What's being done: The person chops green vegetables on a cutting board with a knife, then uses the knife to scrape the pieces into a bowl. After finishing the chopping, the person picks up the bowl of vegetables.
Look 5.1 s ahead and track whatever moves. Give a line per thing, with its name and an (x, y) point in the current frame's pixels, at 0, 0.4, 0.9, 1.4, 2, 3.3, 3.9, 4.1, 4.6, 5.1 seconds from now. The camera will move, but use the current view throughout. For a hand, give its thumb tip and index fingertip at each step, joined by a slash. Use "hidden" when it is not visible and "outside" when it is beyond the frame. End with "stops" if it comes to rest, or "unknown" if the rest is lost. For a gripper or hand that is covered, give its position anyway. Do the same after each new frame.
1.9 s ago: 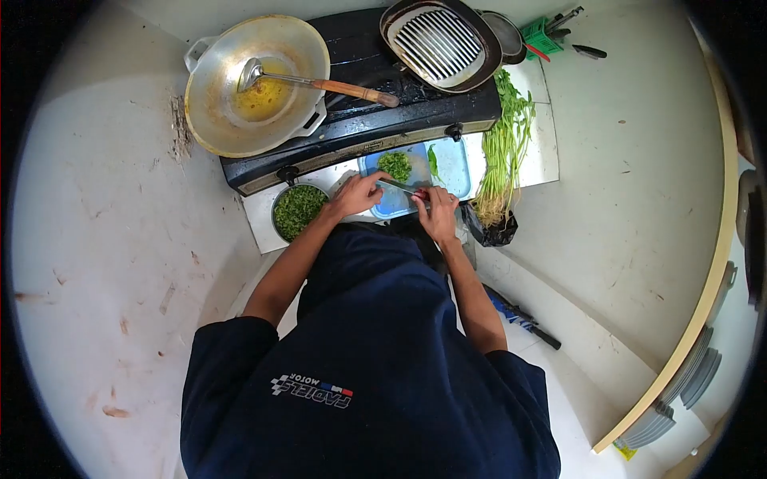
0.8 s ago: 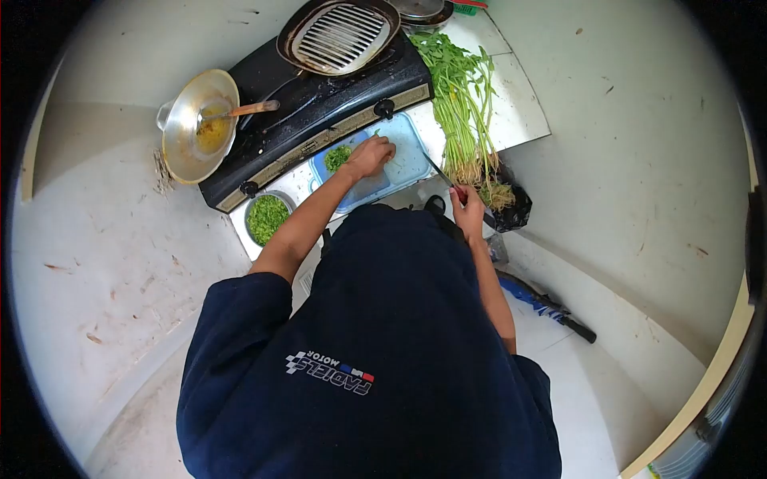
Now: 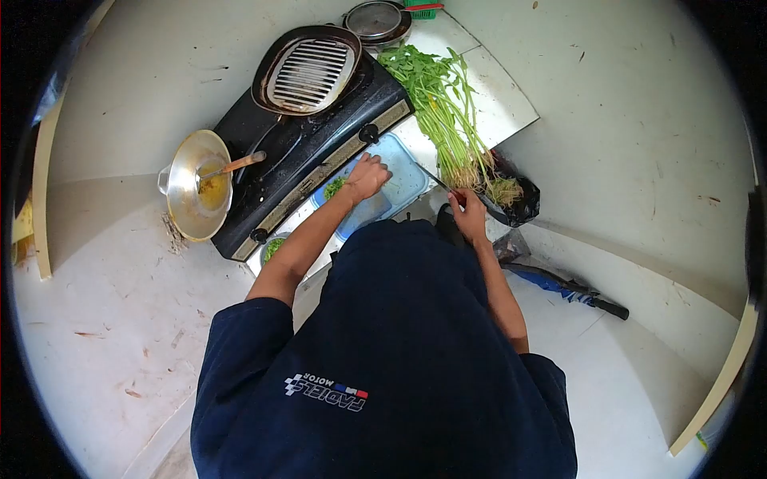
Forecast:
red-handled kitchen knife: (440, 183) (440, 183) (445, 188) (446, 191) (448, 191) (446, 183) (391, 173) (376, 191) (379, 177) (344, 156)
small green leafy sprig: (372, 168) (372, 168) (372, 168) (372, 168) (372, 168) (372, 168) (372, 168) (372, 168) (372, 168) (361, 186)
left hand: (379, 181)/(381, 181) (380, 181)/(382, 180) (378, 184)/(379, 187) (376, 184)/(379, 189) (392, 161)/(397, 160) (388, 182)/(394, 177) (350, 180)/(349, 174) (340, 218)/(339, 213) (327, 230)/(326, 225) (334, 202)/(337, 196)
right hand: (451, 195)/(456, 192) (452, 197)/(457, 196) (453, 201)/(459, 198) (455, 204)/(461, 203) (457, 204)/(462, 203) (456, 195)/(460, 195) (404, 185)/(412, 177) (395, 186)/(397, 183) (394, 187)/(394, 180) (343, 198)/(337, 182)

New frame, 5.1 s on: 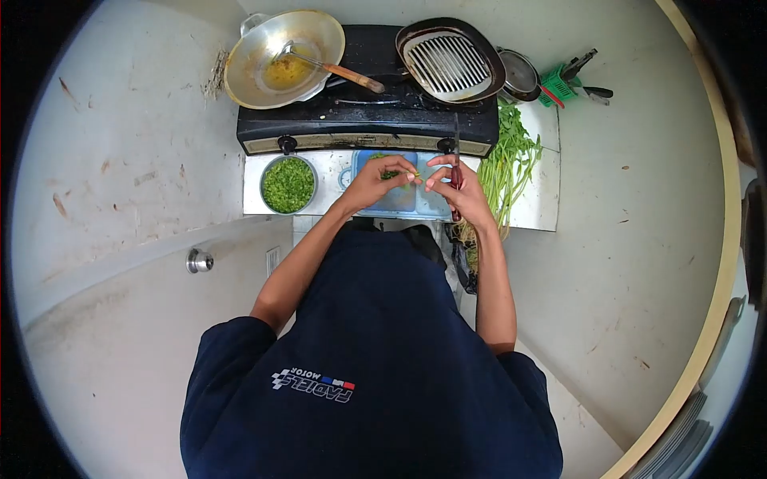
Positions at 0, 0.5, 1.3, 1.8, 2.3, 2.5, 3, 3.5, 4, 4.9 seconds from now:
red-handled kitchen knife: (457, 156) (421, 153) (390, 201) (375, 202) (370, 199) (377, 205) (390, 180) (409, 190) (408, 188) (411, 156)
small green leafy sprig: (413, 179) (389, 185) hidden hidden hidden hidden (362, 197) (371, 187) (372, 189) (374, 194)
left hand: (412, 178)/(416, 176) (382, 188)/(386, 186) (360, 199)/(362, 195) (361, 201)/(363, 196) (361, 202)/(363, 196) (360, 201)/(362, 196) (360, 197)/(363, 193) (367, 191)/(371, 187) (366, 193)/(371, 188) (375, 182)/(378, 183)
right hand: (429, 184)/(431, 167) (402, 180)/(404, 167) (399, 223)/(403, 221) (383, 221)/(392, 221) (377, 213)/(385, 214) (384, 224)/(393, 223) (392, 197)/(398, 201) (406, 208)/(409, 216) (404, 206)/(408, 215) (391, 182)/(397, 177)

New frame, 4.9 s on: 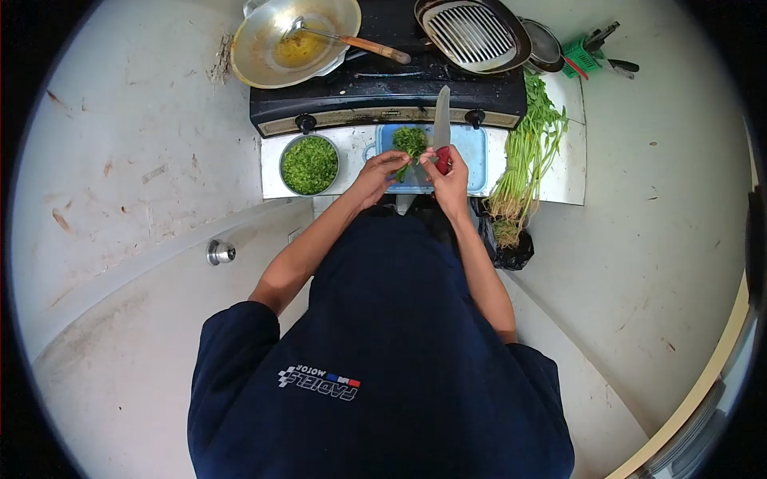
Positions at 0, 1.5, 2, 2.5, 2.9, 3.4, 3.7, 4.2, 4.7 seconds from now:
red-handled kitchen knife: (442, 129) (434, 120) (421, 138) (412, 166) (409, 167) stops
small green leafy sprig: (404, 170) (402, 166) (384, 160) (392, 164) stops
left hand: (405, 158)/(408, 158) (405, 156)/(411, 155) (391, 161)/(390, 157) (394, 167)/(395, 162) stops
right hand: (423, 157)/(428, 152) (413, 149)/(418, 142) (421, 166)/(426, 165) (423, 182)/(426, 179) (417, 186)/(427, 185) stops

